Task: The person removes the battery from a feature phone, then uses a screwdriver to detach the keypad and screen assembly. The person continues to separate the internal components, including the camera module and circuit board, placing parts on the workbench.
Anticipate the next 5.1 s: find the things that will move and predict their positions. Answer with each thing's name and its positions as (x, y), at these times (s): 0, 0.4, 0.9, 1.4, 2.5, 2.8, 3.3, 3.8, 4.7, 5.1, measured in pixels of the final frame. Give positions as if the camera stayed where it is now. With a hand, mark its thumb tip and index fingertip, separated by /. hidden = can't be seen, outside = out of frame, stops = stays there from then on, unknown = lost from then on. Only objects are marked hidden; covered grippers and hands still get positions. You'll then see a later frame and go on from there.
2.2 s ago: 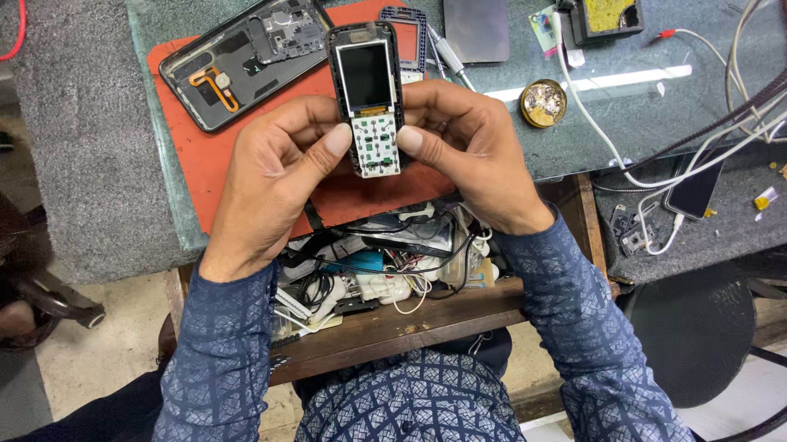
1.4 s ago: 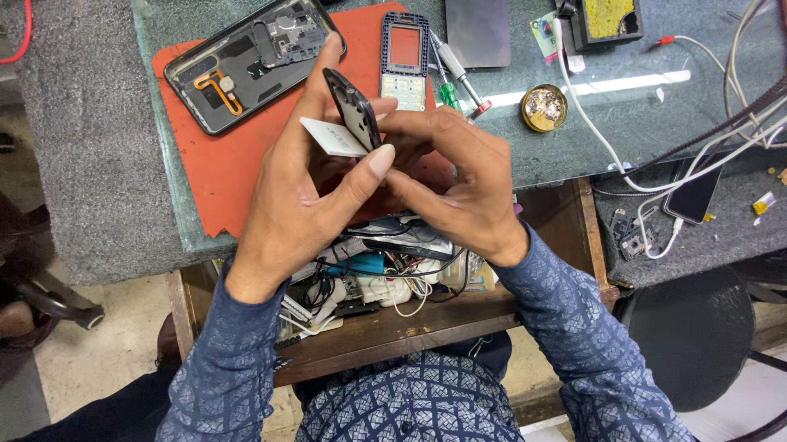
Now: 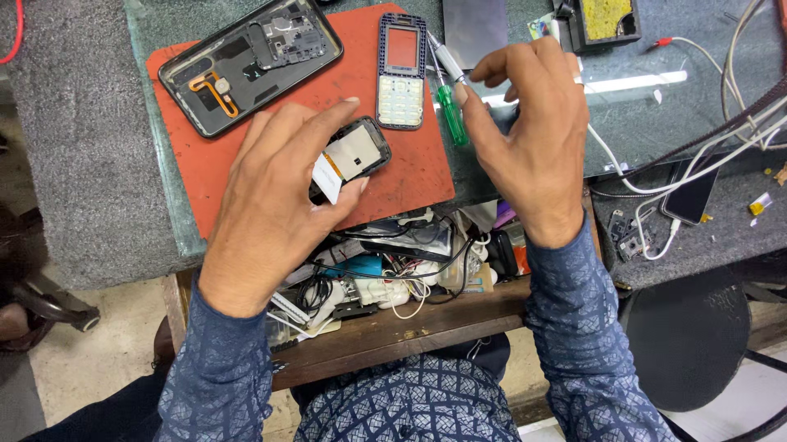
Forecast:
green-handled screwdriver: (449, 107) (463, 104) (439, 145) (398, 161) (406, 215) (397, 225) (435, 123) (407, 157) (434, 113) (417, 137)
left hand: (358, 187)/(350, 106) (354, 189)/(348, 122) (351, 188)/(348, 122) (354, 186)/(351, 121) (352, 186)/(345, 125) (356, 190)/(345, 129) (359, 196)/(362, 103) (356, 197)/(371, 109) (351, 195)/(377, 112) (359, 196)/(376, 103)
right hand: (466, 101)/(482, 90) (463, 106)/(484, 107) (446, 147)/(455, 127) (412, 169)/(412, 144) (425, 209)/(430, 217) (427, 227)/(437, 239) (439, 120)/(472, 71) (418, 149)/(424, 130) (429, 113)/(461, 62) (417, 133)/(434, 104)

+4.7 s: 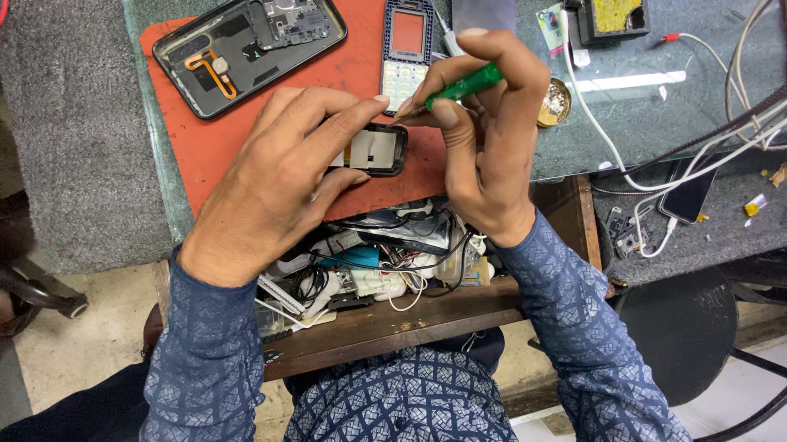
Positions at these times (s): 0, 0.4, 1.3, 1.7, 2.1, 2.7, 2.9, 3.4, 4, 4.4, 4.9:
green-handled screwdriver: (450, 93) (432, 119) (450, 75) (450, 69) (439, 89) (406, 86) (395, 86) (386, 33) (401, 102) (402, 98) (388, 27)
left hand: (353, 183)/(384, 97) (361, 184)/(384, 86) (350, 177)/(370, 124) (356, 175)/(370, 125) (368, 177)/(361, 86) (355, 185)/(347, 80) (354, 182)/(345, 86) (353, 181)/(345, 104) (357, 179)/(341, 121) (354, 176)/(340, 129) (353, 174)/(343, 119)
right hand: (437, 98)/(474, 45) (423, 121)/(444, 88) (439, 85)/(471, 42) (438, 77)/(471, 32) (432, 96)/(458, 61) (398, 132)/(385, 125) (397, 94)/(398, 55) (382, 49)/outside (401, 107)/(405, 73) (409, 99)/(415, 77) (380, 41)/outside

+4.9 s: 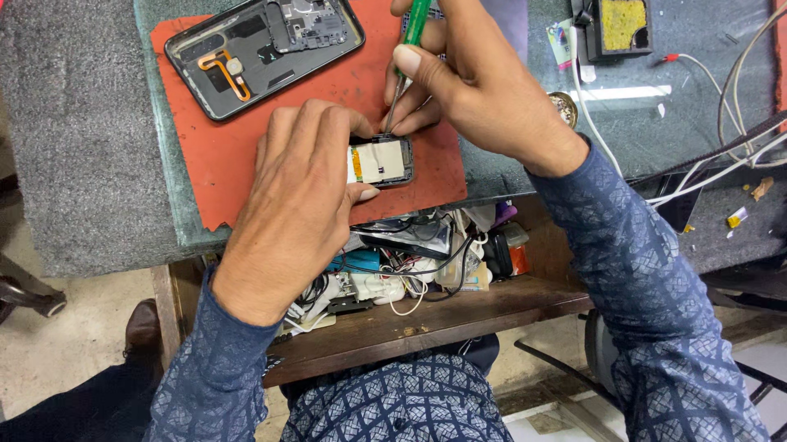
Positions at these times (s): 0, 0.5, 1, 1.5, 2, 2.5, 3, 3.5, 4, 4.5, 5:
phone circuit board with screen: (371, 162) (372, 163) (372, 166) (371, 166) (358, 176) (355, 176) (359, 171) (356, 169) (355, 172) (359, 175) (360, 177)
green-handled screwdriver: (411, 43) (415, 55) (507, 91) (505, 100) (464, 121) (492, 103) (508, 108) (497, 131) (500, 145) (481, 169) (496, 137)
left hand: (370, 189)/(364, 135) (368, 186)/(367, 134) (378, 193)/(371, 141) (379, 197)/(371, 138) (370, 205)/(377, 153) (380, 207)/(363, 148) (385, 198)/(384, 127) (389, 193)/(380, 97) (390, 183)/(390, 98) (388, 189)/(395, 104) (386, 186)/(395, 110)
right hand: (403, 56)/outside (411, 58)/outside (485, 92)/(520, 53) (483, 105)/(517, 64) (436, 124)/(462, 93) (474, 103)/(496, 89) (479, 110)/(519, 74) (461, 129)/(499, 107) (447, 146)/(516, 128) (431, 160)/(493, 163) (450, 137)/(510, 131)

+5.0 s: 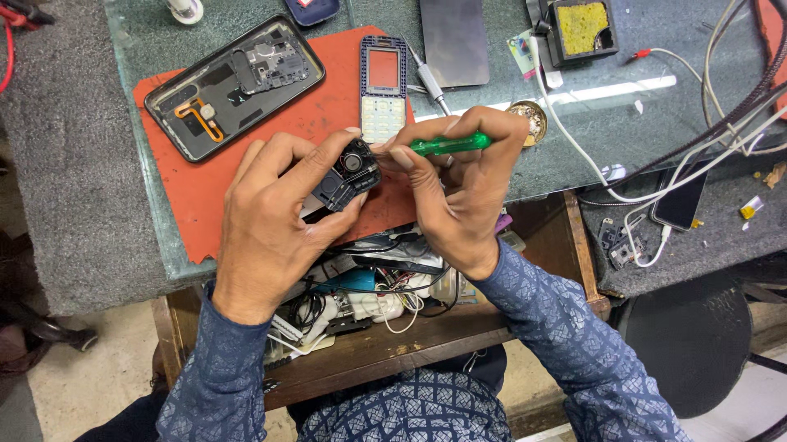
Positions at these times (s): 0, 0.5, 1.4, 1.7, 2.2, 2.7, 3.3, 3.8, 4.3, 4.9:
black feature phone housing: (343, 178) (343, 178) (344, 181) (345, 181) (338, 172) (247, 125) (257, 127) (309, 152) (302, 149) (303, 150)
phone circuit board with screen: (327, 193) (326, 190) (326, 193) (327, 193) (322, 184) (251, 142) (263, 131) (329, 159) (318, 164) (322, 163)
green-handled screwdriver: (435, 146) (443, 144) (445, 135) (432, 148) (465, 130) (387, 142) (449, 62) stops
left hand: (355, 199)/(350, 129) (356, 200)/(352, 126) (362, 205)/(356, 132) (362, 203)/(353, 127) (364, 194)/(347, 114) (213, 128)/(237, 87) (217, 132)/(242, 75) (326, 162)/(291, 89) (304, 145)/(279, 71) (303, 144)/(276, 73)
right hand: (406, 149)/(457, 138) (403, 132)/(459, 121) (417, 139)/(470, 121) (402, 155)/(453, 133) (427, 132)/(491, 80) (382, 154)/(382, 126) (449, 94)/(450, 61) (343, 214)/(348, 144) (343, 217)/(342, 169) (342, 217)/(346, 181)

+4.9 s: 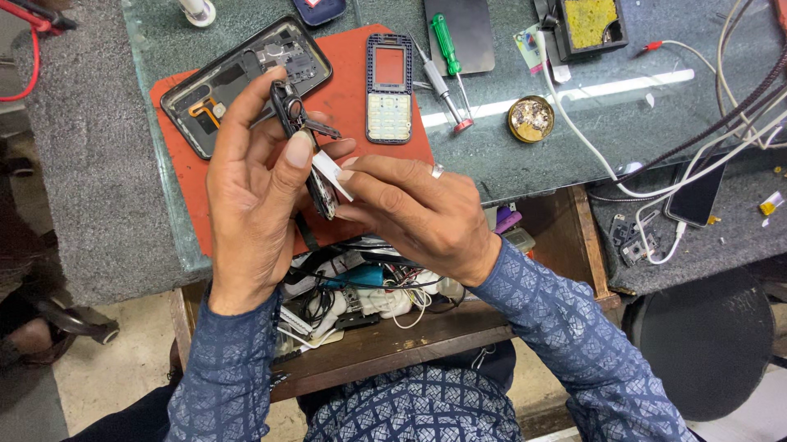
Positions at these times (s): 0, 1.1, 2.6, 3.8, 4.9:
black feature phone housing: (304, 147) (316, 139) (327, 153) (314, 162) (309, 159)
phone circuit board with screen: (322, 160) (338, 151) (368, 159) (361, 174) (356, 182)
left hand: (302, 141)/(277, 71) (331, 170)/(284, 76) (354, 194)/(297, 111) (344, 204)/(294, 107) (332, 191)/(262, 126)
right hand: (343, 214)/(345, 178) (353, 207)/(374, 114) (374, 192)/(399, 125) (377, 204)/(379, 150) (369, 217)/(375, 158)

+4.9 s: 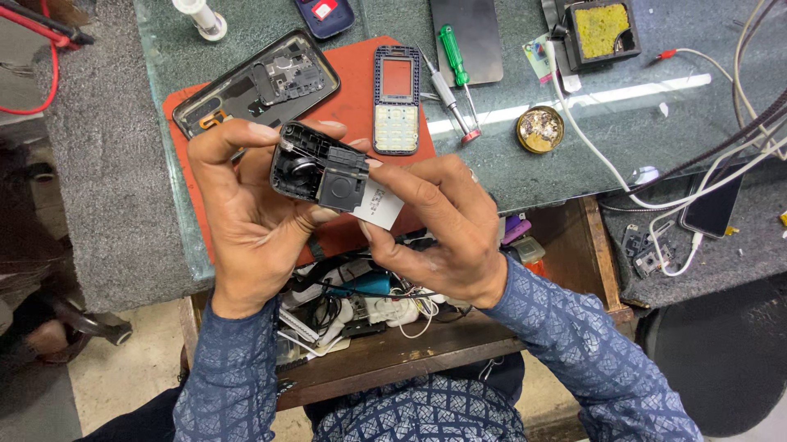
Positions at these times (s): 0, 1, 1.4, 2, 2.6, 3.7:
black feature phone housing: (310, 167) (318, 164) (308, 158) (313, 159) (306, 150) (359, 204)
phone circuit board with screen: (357, 189) (367, 176) (360, 181) (360, 174) (350, 160) (384, 211)
left hand: (333, 198)/(264, 135) (338, 202)/(277, 127) (338, 196)/(263, 126) (355, 203)/(288, 119) (340, 191)/(281, 107) (361, 230)/(365, 164)
right hand: (370, 223)/(375, 165) (384, 204)/(388, 151) (373, 215)/(381, 160) (375, 210)/(383, 155) (368, 206)/(376, 147) (395, 205)/(381, 183)

